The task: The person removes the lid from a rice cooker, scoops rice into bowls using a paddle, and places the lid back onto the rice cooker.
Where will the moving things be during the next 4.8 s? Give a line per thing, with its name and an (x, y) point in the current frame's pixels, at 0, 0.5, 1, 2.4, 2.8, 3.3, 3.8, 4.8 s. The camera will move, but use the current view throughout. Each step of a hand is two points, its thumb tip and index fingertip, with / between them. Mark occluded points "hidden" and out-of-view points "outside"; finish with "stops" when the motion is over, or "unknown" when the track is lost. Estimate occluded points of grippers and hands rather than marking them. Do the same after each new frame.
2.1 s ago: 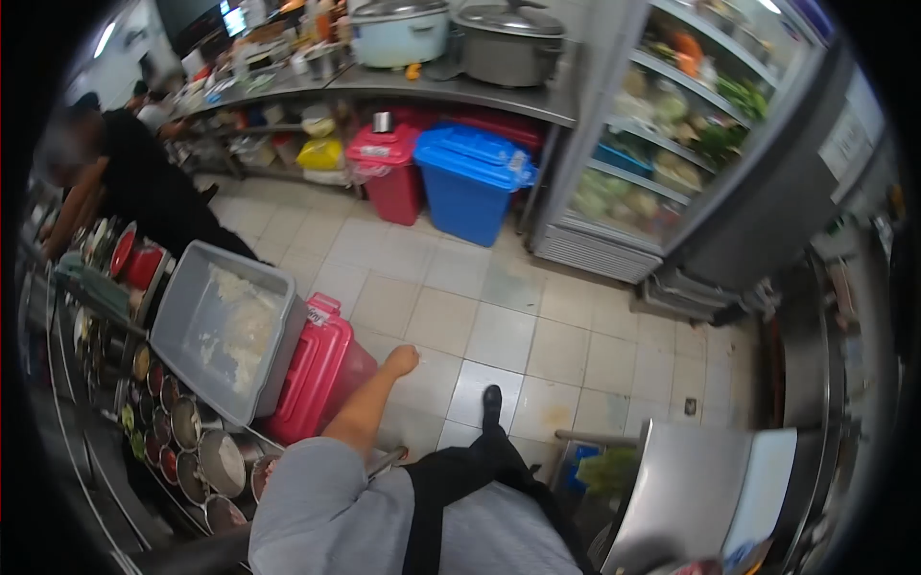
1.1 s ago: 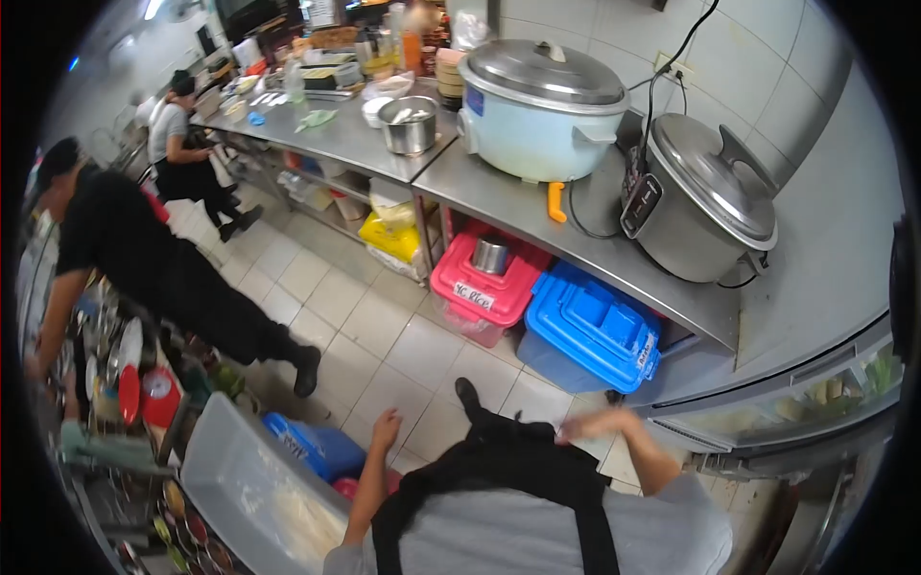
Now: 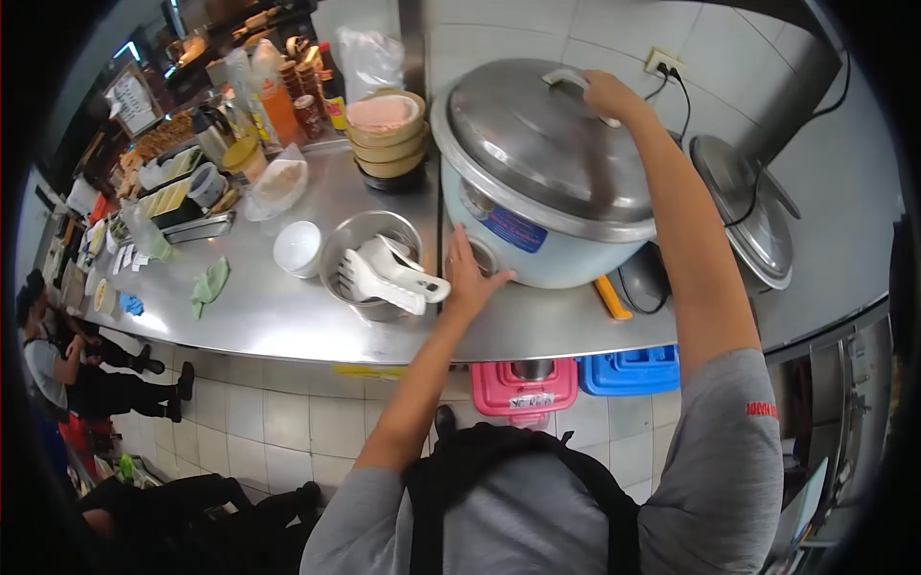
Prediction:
steel rice cooker lid with white handle: (554, 141) (551, 143) (562, 142) (810, 245) (761, 189) (751, 186) (766, 172) (765, 163)
left hand: (510, 275)/(458, 229) (515, 282)/(468, 239) (474, 337)/(467, 319) (469, 344)/(466, 333) (439, 415)/(420, 406) (436, 496)/(418, 490) (436, 503)/(423, 503) (294, 248)/(285, 245)
right hand: (590, 91)/(583, 81) (591, 107)/(590, 94) (600, 97)/(605, 83) (839, 232)/(842, 226) (784, 173)/(784, 174) (773, 179)/(773, 177) (783, 184)/(779, 187) (399, 253)/(403, 249)

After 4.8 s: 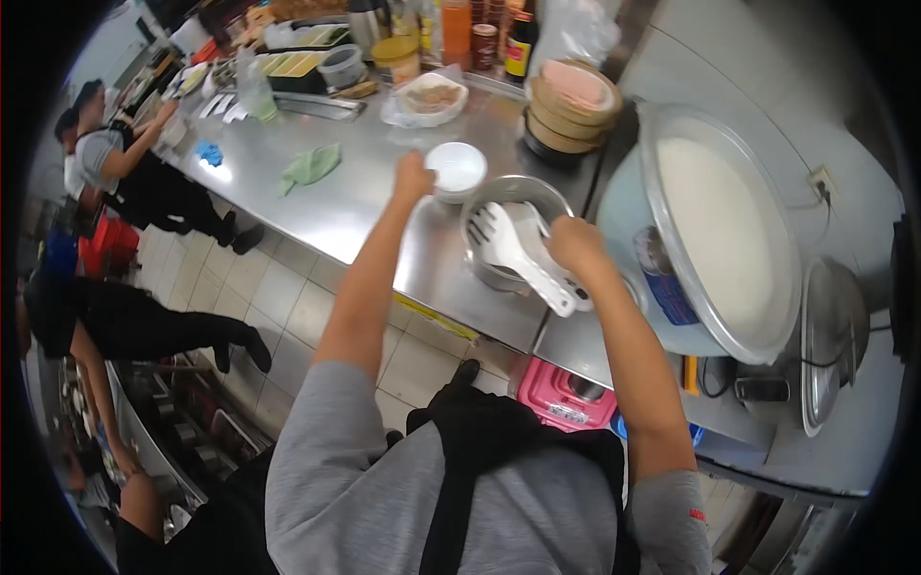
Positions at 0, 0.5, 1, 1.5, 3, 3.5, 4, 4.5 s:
white plastic rice paddle: (535, 230) (542, 214) (599, 197) (691, 173) (774, 257) (806, 230) (809, 250) (811, 268)
small white bowl: (455, 167) (368, 209) (440, 502) (454, 509) (735, 186) (757, 217) (760, 176) (752, 199)
left hand: (429, 172)/(420, 164) (380, 226)/(377, 199) (451, 485)/(429, 459) (407, 501)/(435, 464) (728, 122)/(729, 147) (760, 165)/(758, 191) (748, 114)/(753, 147) (742, 134)/(745, 165)
right hand: (554, 239)/(556, 235) (572, 232)/(566, 219) (559, 188)/(553, 184) (696, 226)/(694, 205) (791, 297)/(785, 286) (824, 280)/(823, 257) (766, 248)/(762, 244) (806, 317)/(809, 308)

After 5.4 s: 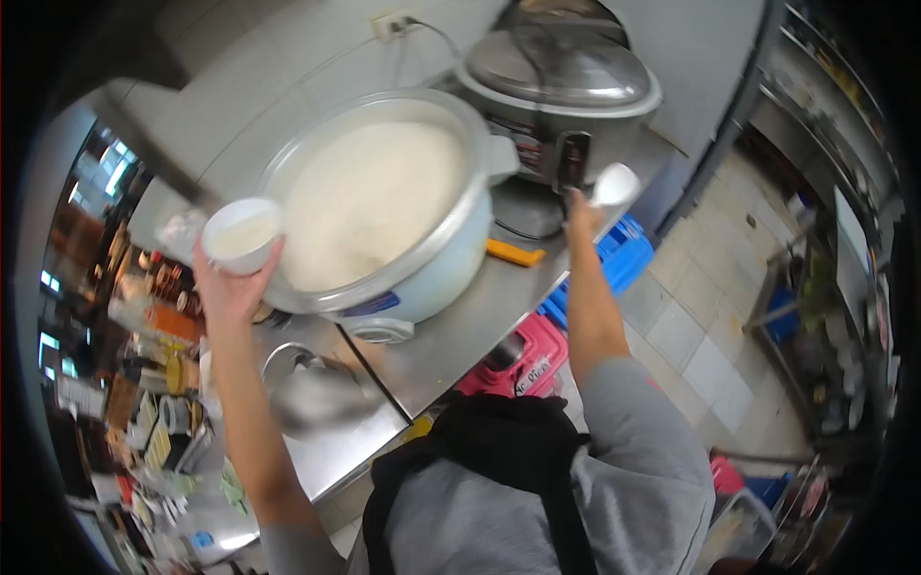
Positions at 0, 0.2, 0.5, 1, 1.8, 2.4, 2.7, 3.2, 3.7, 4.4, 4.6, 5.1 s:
white plastic rice paddle: (612, 188) (657, 121) (356, 179) (389, 235) (402, 195) (328, 169) (301, 209) (292, 181) (347, 230) (296, 195) (321, 132) (275, 145)
small white bowl: (242, 234) (237, 223) (235, 230) (241, 232) (258, 227) (267, 226) (295, 210) (268, 201) (249, 221) (289, 209) (277, 214) (266, 211)
left hand: (201, 230)/(238, 216) (192, 218)/(230, 201) (190, 229)/(227, 207) (201, 224)/(235, 208) (215, 216)/(251, 204) (227, 214)/(262, 201) (260, 196)/(289, 182) (231, 200)/(259, 181) (212, 213)/(240, 203) (252, 194)/(286, 179) (242, 206)/(277, 193) (225, 210)/(259, 190)
right hand: (577, 186)/(595, 200) (625, 153)/(620, 157) (390, 150)/(382, 156) (406, 206)/(411, 205) (429, 158)/(415, 168) (370, 171)/(362, 162) (331, 204)/(311, 192) (323, 201)/(319, 182) (381, 197)/(365, 206) (338, 224)/(326, 211) (353, 175)/(338, 165) (320, 193)/(302, 169)

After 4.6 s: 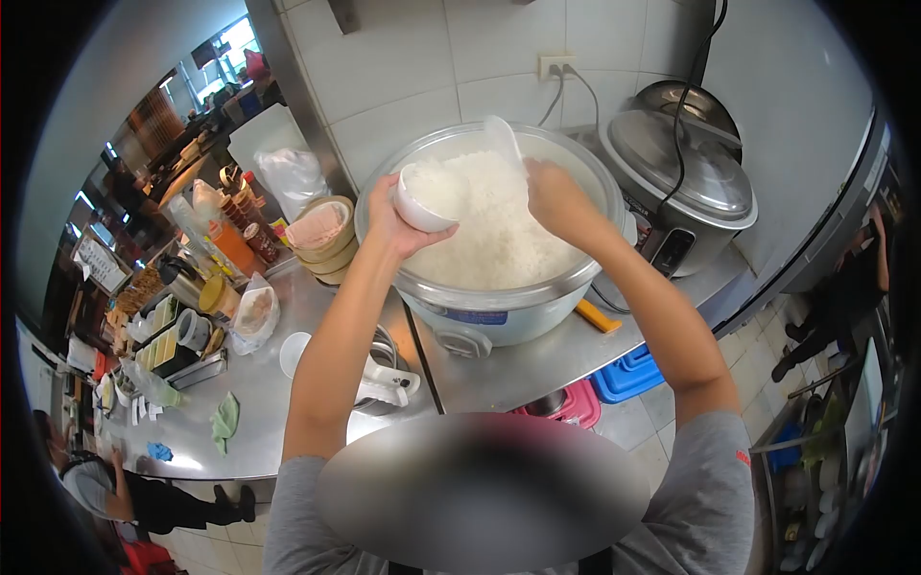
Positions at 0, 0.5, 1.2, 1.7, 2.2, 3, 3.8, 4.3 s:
white plastic rice paddle: (505, 145) (465, 136) (434, 172) (425, 164) (422, 252) (439, 172) (433, 214) (369, 198)
small white bowl: (427, 197) (421, 189) (428, 192) (411, 187) (358, 202) (418, 197) (369, 193) (336, 209)
left hand: (400, 173)/(431, 177) (384, 169)/(418, 166) (388, 167)/(429, 173) (367, 169)/(413, 164) (312, 191)/(356, 180) (376, 175)/(416, 176) (330, 200)/(352, 169) (297, 226)/(299, 196)
right hand: (521, 196)/(507, 180) (492, 199)/(479, 169) (509, 204)/(475, 179) (489, 208)/(459, 181) (466, 234)/(463, 238) (494, 227)/(465, 188) (437, 265)/(441, 225) (393, 269)/(390, 228)

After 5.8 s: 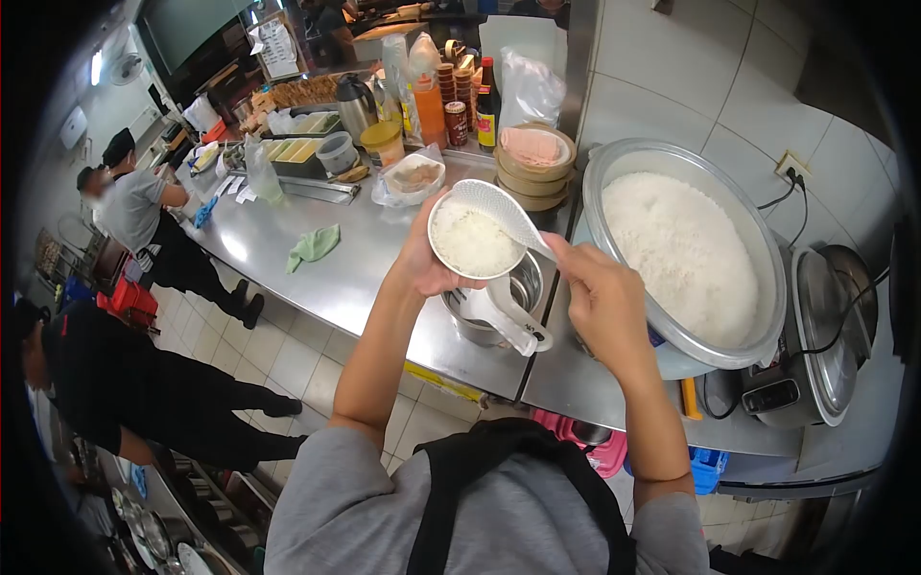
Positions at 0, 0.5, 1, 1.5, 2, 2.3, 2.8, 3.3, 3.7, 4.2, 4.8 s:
white plastic rice paddle: (499, 210) (456, 222) (374, 227) (349, 202) (589, 76) (680, 200) (661, 180) (652, 212) (668, 298) (707, 246) (724, 187)
small white bowl: (476, 236) (440, 252) (386, 279) (340, 204) stops
small white bowl: (434, 239) (434, 239) (434, 239) (434, 239) (442, 242) (401, 204) (424, 187) (458, 188) (553, 163) (653, 192) (680, 208)
left hand: (439, 189)/(492, 203) (399, 212)/(453, 216) (344, 270)/(374, 258) (320, 275)/(333, 279) (418, 234)/(416, 217) (395, 225)/(397, 210) (391, 181)/(427, 164) (414, 170)/(465, 158) (512, 127)/(565, 136) (653, 146)/(657, 167) (668, 161)/(691, 185)
right hand: (581, 284)/(557, 242) (536, 278)/(513, 248) (399, 258)/(398, 268) (363, 230)/(376, 235) (631, 93)/(628, 85) (704, 211)/(699, 206) (688, 192)/(680, 190) (703, 216)/(689, 209) (702, 307)/(696, 304) (735, 276)/(731, 282) (763, 236)/(751, 224)

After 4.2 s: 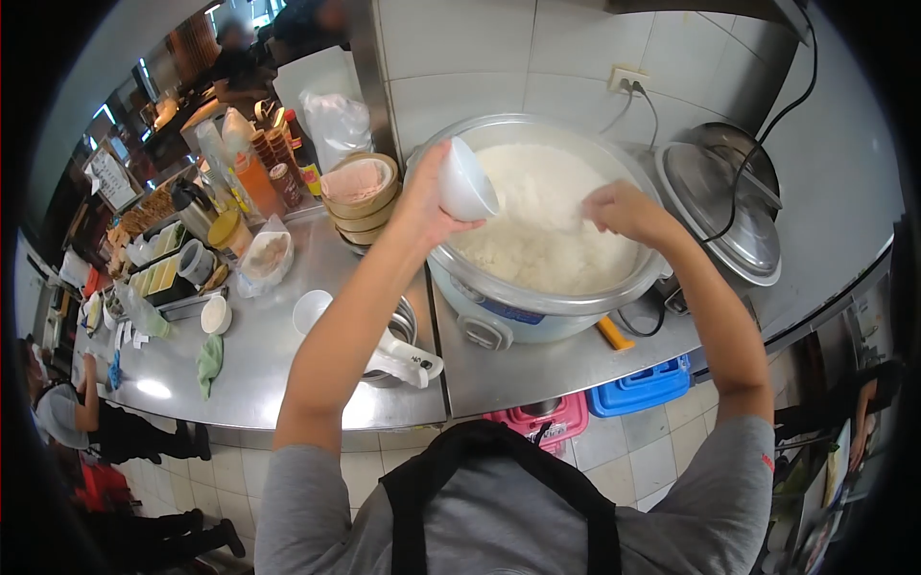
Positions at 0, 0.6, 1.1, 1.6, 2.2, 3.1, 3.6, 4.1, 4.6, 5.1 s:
white plastic rice paddle: (547, 204) (536, 144) (488, 203) (571, 261) (581, 160) (607, 261) (577, 198) (548, 137) (612, 240) (592, 259)
small white bowl: (468, 181) (506, 183) (417, 184) (459, 187) (519, 190) (466, 192) (471, 179) (505, 180) (494, 185) (487, 187)
left hand: (446, 140)/(464, 154) (470, 145)/(507, 154) (370, 148)/(414, 151) (428, 146)/(460, 156) (485, 154)/(516, 167) (423, 155)/(468, 164) (432, 144)/(472, 154) (474, 144)/(507, 157) (457, 146)/(493, 158) (453, 149)/(490, 160)
right hand: (589, 219)/(587, 225) (599, 171)/(581, 166) (540, 199)/(523, 193) (608, 251)/(607, 256) (622, 216)/(605, 189) (655, 254)/(647, 255) (606, 216)/(596, 204) (596, 207)/(565, 172) (653, 228)/(645, 229) (636, 249)/(623, 242)

